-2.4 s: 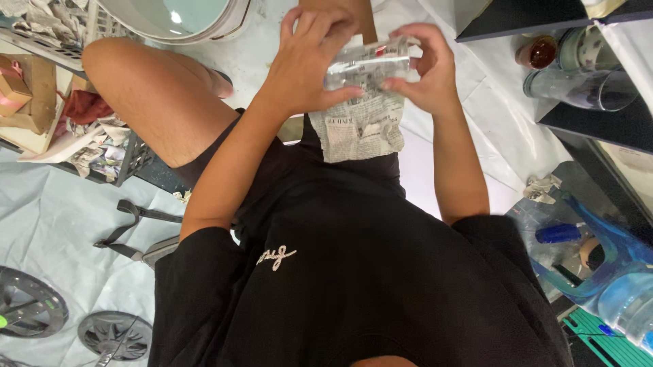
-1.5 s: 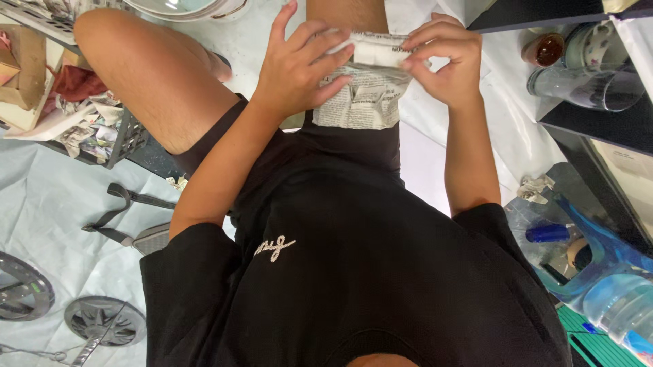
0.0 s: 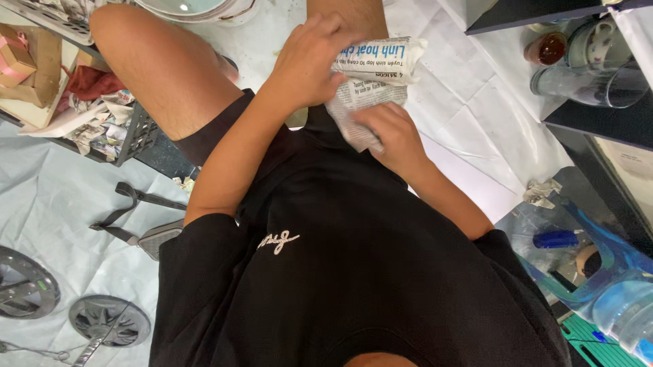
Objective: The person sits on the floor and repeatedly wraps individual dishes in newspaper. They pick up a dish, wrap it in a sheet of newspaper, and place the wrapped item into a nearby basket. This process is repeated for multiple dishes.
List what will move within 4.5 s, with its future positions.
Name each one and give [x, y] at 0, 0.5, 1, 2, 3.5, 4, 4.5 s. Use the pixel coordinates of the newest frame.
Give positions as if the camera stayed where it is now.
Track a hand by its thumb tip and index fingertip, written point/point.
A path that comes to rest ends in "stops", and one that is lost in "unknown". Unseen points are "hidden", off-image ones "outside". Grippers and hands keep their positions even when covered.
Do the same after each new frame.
small newspaper sheet with blue headline: [371, 80] [377, 92] [376, 83] [354, 93] [429, 23] hidden hidden
left hand: [344, 77]/[362, 35] [345, 106]/[362, 77] [352, 88]/[371, 46] [343, 109]/[359, 57] [355, 84]/[346, 29] [350, 77]/[345, 33] [348, 77]/[347, 36]
right hand: [357, 138]/[354, 119] [364, 135]/[357, 123] [360, 133]/[355, 128] [357, 71]/[367, 70] [414, 47]/[434, 3] unknown

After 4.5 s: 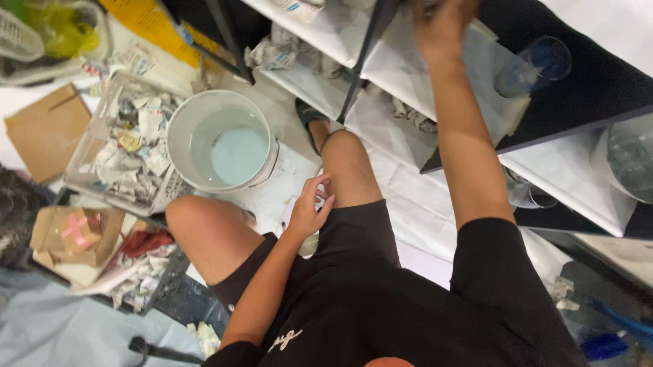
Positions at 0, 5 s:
right hand: [415, 1]/outside [163, 178]/[146, 160]

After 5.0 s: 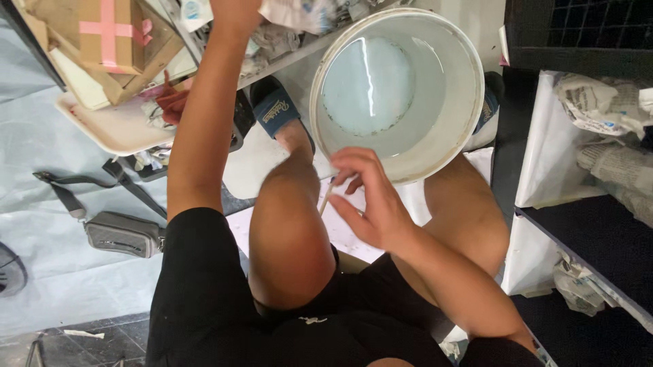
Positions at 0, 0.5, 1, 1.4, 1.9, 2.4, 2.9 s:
large torn newspaper sheet with blue headline and photo: hidden hidden hidden [363, 291] [428, 335] [432, 299] [417, 290]
right hand: [332, 198]/[337, 162] [316, 203]/[318, 179] [341, 229]/[374, 170] [419, 279]/[456, 276] [492, 345]/[502, 332] [420, 322]/[454, 309] [463, 313]/[455, 307]

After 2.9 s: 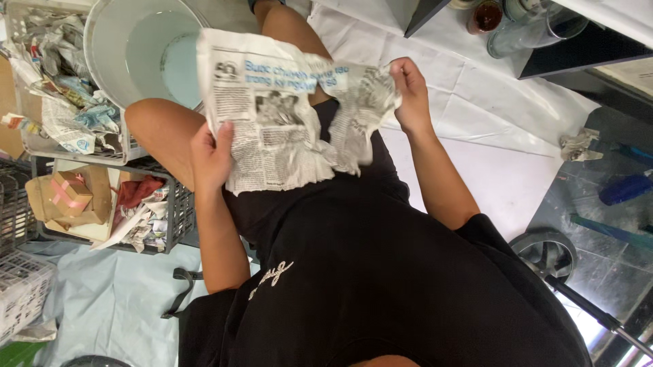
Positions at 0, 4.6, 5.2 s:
large torn newspaper sheet with blue headline and photo: [294, 110] [307, 126] [310, 126]
left hand: [229, 124]/[234, 117] [280, 134]/[284, 123] [283, 132]/[287, 122]

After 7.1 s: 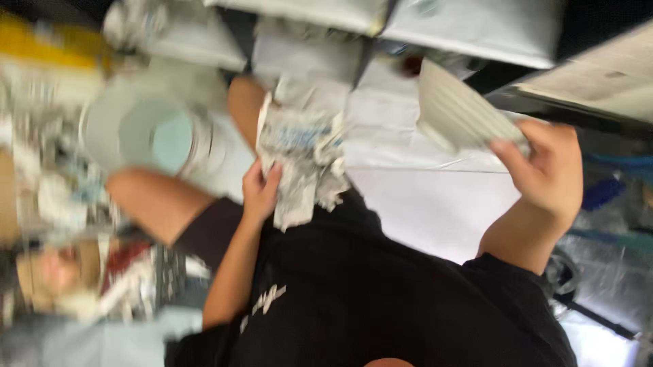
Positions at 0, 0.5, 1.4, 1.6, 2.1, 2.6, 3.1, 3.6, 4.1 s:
large torn newspaper sheet with blue headline and photo: [301, 158] [285, 139] [251, 130] [259, 129] [273, 133] [315, 111] [282, 150] [284, 165] [290, 162]
white ceramic bowl with blue pattern: [464, 110] [234, 169] [287, 152] [286, 156] [292, 156] [293, 157] [295, 165] [291, 167] [292, 158]
left hand: [278, 167]/[281, 158] [259, 175]/[258, 166] [255, 185]/[253, 177] [283, 199]/[272, 184] [285, 190]/[272, 192] [282, 190]/[273, 192] [283, 199]/[278, 196] [272, 147]/[261, 124] [266, 157]/[266, 135]
right hand: [485, 142]/[491, 133] [272, 199]/[262, 196] [318, 182]/[298, 182] [320, 185]/[296, 185] [362, 139]/[358, 132] [370, 106]/[369, 99] [297, 208]/[285, 185] [295, 213]/[277, 185] [344, 200]/[308, 191]

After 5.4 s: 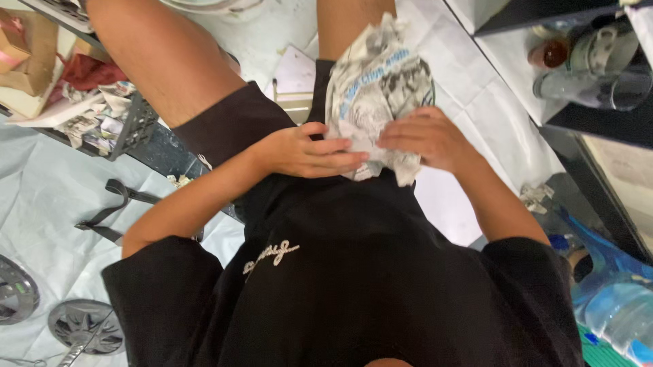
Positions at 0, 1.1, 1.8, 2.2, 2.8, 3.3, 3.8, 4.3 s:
large torn newspaper sheet with blue headline and photo: [377, 97] [391, 77] [375, 77] [366, 83] [382, 106] [379, 100] [388, 85] [389, 80]
white ceramic bowl with blue pattern: [382, 104] [398, 78] [384, 102] [380, 108] [383, 115] [387, 104] [390, 95] hidden
left hand: [339, 160]/[356, 159] [350, 119]/[359, 117] [356, 117]/[369, 107] [337, 91]/[318, 46] [334, 128]/[359, 109] [325, 115]/[347, 113] [359, 110]/[354, 100] [355, 128]/[365, 116]
right hand: [405, 138]/[383, 142] [416, 121]/[406, 107] [394, 149]/[376, 136] [394, 160]/[375, 142] [400, 151]/[381, 141] [404, 142]/[390, 133] [397, 143]/[397, 124] [387, 142]/[376, 132]

